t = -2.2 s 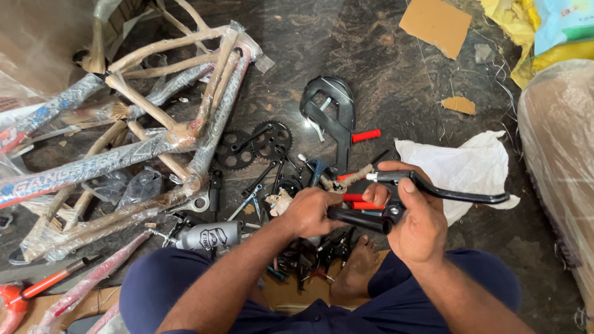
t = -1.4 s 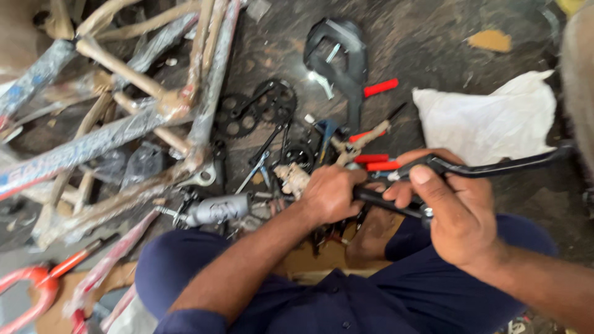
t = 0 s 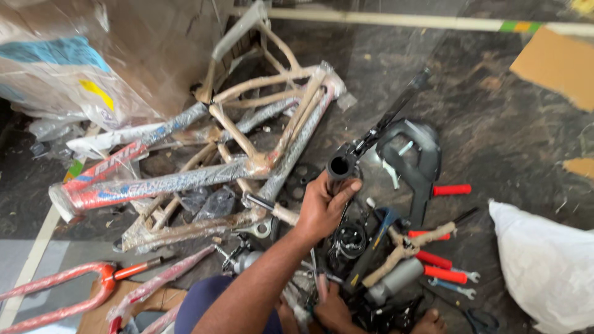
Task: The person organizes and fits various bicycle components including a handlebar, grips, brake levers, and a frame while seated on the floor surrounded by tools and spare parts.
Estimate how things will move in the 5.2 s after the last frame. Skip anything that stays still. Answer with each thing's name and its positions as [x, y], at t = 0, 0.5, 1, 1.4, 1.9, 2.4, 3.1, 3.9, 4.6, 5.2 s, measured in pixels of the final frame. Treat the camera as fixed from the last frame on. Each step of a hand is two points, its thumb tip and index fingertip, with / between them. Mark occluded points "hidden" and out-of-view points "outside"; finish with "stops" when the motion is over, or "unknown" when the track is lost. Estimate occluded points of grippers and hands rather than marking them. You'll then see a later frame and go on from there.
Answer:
paper-wrapped black handlebar with stem: [295, 220] [328, 246] [323, 245] [322, 242] [319, 244] [314, 236] [309, 236] [350, 248] [352, 227] [308, 260]
black brake lever: [369, 139] [385, 153] [434, 192] [421, 203] [418, 202] [394, 204] [378, 210] hidden hidden hidden
pink-handled pliers: [320, 278] [428, 286] [459, 287] [438, 289] [430, 275] [507, 238] [444, 245] [355, 289] [350, 287] [350, 287]
red handlebar grip: [445, 275] [445, 275] [445, 275] [445, 275] [445, 275] [445, 275] [445, 275] [445, 275] [447, 259] [505, 312]
left hand: [356, 186]/[352, 180] [374, 198]/[359, 200] [404, 234]/[399, 216] [400, 234]/[394, 219] [391, 241]/[379, 229] [374, 237]/[358, 220] [363, 231]/[347, 216] [314, 226]/[328, 220] [307, 232]/[323, 213] [384, 215]/[375, 205]
right hand: [319, 302]/[322, 272] [368, 297]/[377, 262] [490, 310]/[460, 271] [487, 313]/[486, 265] [454, 310]/[431, 256] [561, 316]/[491, 251] [468, 293]/[435, 247] [358, 308]/[362, 299] [445, 273]/[451, 265] [462, 280]/[480, 250]

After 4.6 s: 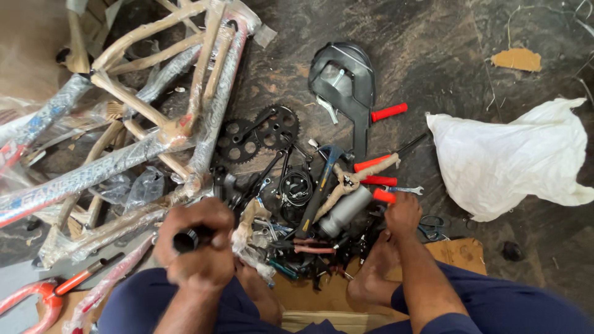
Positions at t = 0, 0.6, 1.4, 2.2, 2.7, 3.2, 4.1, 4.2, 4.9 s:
paper-wrapped black handlebar with stem: [246, 227] [207, 278] [231, 268] [235, 259] [225, 260] [240, 275] hidden hidden [192, 251]
red handlebar grip: [384, 196] [365, 288] [319, 319] [250, 333] [236, 312] [229, 292] [219, 264] [222, 202] [170, 227]
left hand: [174, 265]/[213, 217] [278, 203]/[267, 194] [311, 220]/[299, 205] [324, 235]/[317, 212] [320, 243]/[311, 221] [306, 244]/[309, 221] [288, 217]/[281, 192] [271, 204]/[248, 178] [232, 207]/[209, 196]
right hand: [390, 203]/[394, 193] [369, 257]/[381, 220] [339, 274]/[338, 238] [330, 285]/[315, 269] outside/[208, 224] [137, 331]/[124, 182] [198, 245]/[202, 169] [307, 181]/[302, 152] [290, 258]/[295, 243]

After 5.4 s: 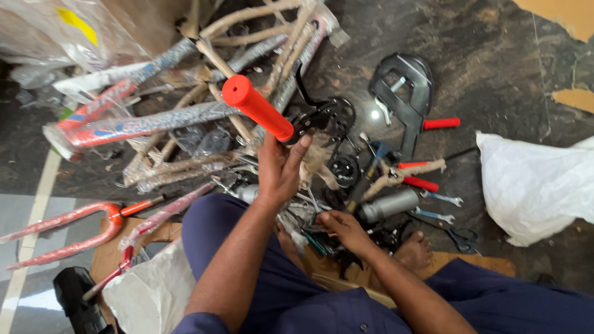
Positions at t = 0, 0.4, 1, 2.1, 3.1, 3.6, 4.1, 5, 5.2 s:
paper-wrapped black handlebar with stem: [311, 165] [367, 173] [423, 202] [444, 205] [416, 249] [421, 211] [417, 210] [409, 178] [380, 176]
black brake lever: [314, 113] [305, 111] [321, 160] [329, 175] [330, 167] [326, 142] [324, 172] [330, 164] [337, 171]
red handlebar grip: [258, 109] [251, 116] [258, 171] [297, 197] [270, 171] [265, 152] [295, 191] [308, 170] [323, 182]
left hand: [311, 139]/[300, 128] [301, 140]/[307, 134] [323, 171]/[350, 141] [308, 219]/[292, 197] [334, 177]/[308, 189] [343, 162]/[312, 164] [309, 212]/[291, 192] [314, 187]/[301, 167] [310, 163]/[299, 157]
right hand: [324, 217]/[321, 218] [374, 175]/[357, 162] [403, 204]/[399, 199] [424, 207]/[417, 203] [376, 242]/[381, 234] [395, 209]/[390, 211] [396, 213]/[393, 213] [388, 185]/[396, 175] [360, 182]/[373, 164]

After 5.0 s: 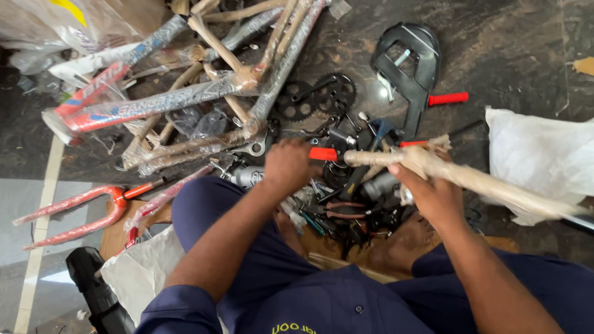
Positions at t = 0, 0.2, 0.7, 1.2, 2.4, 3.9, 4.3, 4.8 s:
paper-wrapped black handlebar with stem: [420, 161] [390, 159] [431, 145] [458, 152] [473, 150] [407, 141] [342, 143] [354, 123]
black brake lever: [338, 147] [345, 154] [336, 149] [353, 157] [377, 136] [348, 151] [368, 133] [410, 95]
red handlebar grip: [316, 153] [331, 165] [320, 165] [337, 180] [344, 160] [336, 163] [329, 159] [351, 137]
left hand: [321, 170]/[308, 149] [317, 145]/[306, 139] [319, 182]/[308, 155] [338, 188]/[334, 178] [344, 179]/[334, 157] [323, 189]/[311, 177] [323, 117]/[319, 109] [348, 109]/[331, 107]
right hand: [397, 168]/[406, 158] [369, 166]/[383, 146] [410, 157]/[414, 144] [438, 158]/[437, 148] [463, 145]/[459, 144] [386, 152]/[400, 131] [331, 149]/[342, 135] [379, 144]/[399, 130]

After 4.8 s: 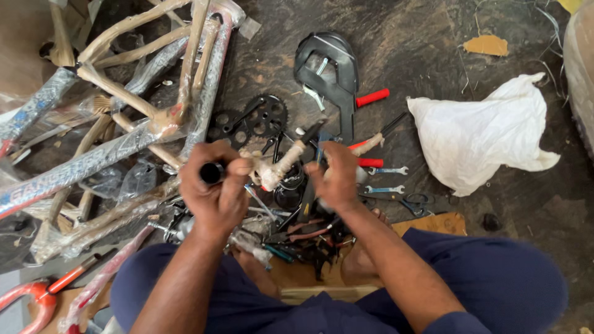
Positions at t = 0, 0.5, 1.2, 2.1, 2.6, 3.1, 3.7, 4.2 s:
paper-wrapped black handlebar with stem: [265, 173] [252, 148] [245, 166] [224, 187] [238, 185] [255, 183] [260, 195] [278, 185]
black brake lever: [313, 131] [285, 103] [268, 123] [242, 134] [251, 124] [266, 132] [292, 137] [306, 132]
red handlebar grip: [265, 187] [261, 185] [255, 181] [229, 210] [230, 209] hidden hidden hidden
black brake lever: hidden hidden hidden [343, 236] [327, 210] [325, 173] [384, 169] [374, 200]
left hand: [252, 162]/[236, 160] [203, 158]/[193, 155] [180, 161]/[167, 151] [193, 145]/[181, 154] [252, 165]/[238, 148] [295, 198]/[292, 168] [336, 210]/[331, 191] [356, 217]/[348, 197]
right hand: [308, 166]/[324, 147] [347, 159]/[345, 155] [325, 198]/[323, 188] [333, 222]/[335, 215] [326, 185]/[329, 168] [314, 191]/[303, 154] [356, 179]/[342, 183] [322, 211]/[338, 220]

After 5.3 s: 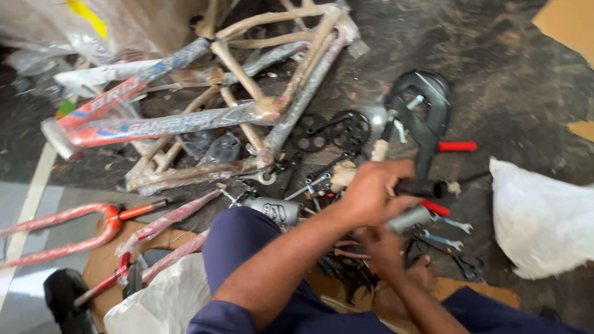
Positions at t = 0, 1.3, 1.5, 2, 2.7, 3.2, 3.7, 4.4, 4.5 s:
paper-wrapped black handlebar with stem: [349, 176] [391, 177] [405, 197] [387, 211] [381, 195] [383, 193] [386, 199] [370, 172] [361, 172]
black brake lever: [388, 128] [423, 128] hidden hidden hidden [439, 167] [437, 171] hidden hidden
red handlebar grip: hidden hidden hidden hidden [347, 211] [348, 205] [341, 186] [340, 189] hidden
black brake lever: hidden [318, 120] [477, 137] [508, 197] outside outside [554, 248] [472, 187] [411, 171]
left hand: [417, 202]/[404, 185] [330, 119]/[316, 109] [471, 152]/[471, 94] [499, 220]/[496, 145] [450, 217]/[444, 202] [448, 234]/[441, 219] [445, 253]/[448, 237] [435, 201]/[430, 182] [427, 184]/[425, 167]
right hand: [361, 232]/[366, 226] [449, 183]/[449, 173] [417, 182]/[411, 175] [519, 217]/[590, 175] [554, 226]/[543, 209] [560, 228]/[525, 244] [499, 232]/[490, 254] [470, 204]/[483, 181] [485, 208]/[497, 186]

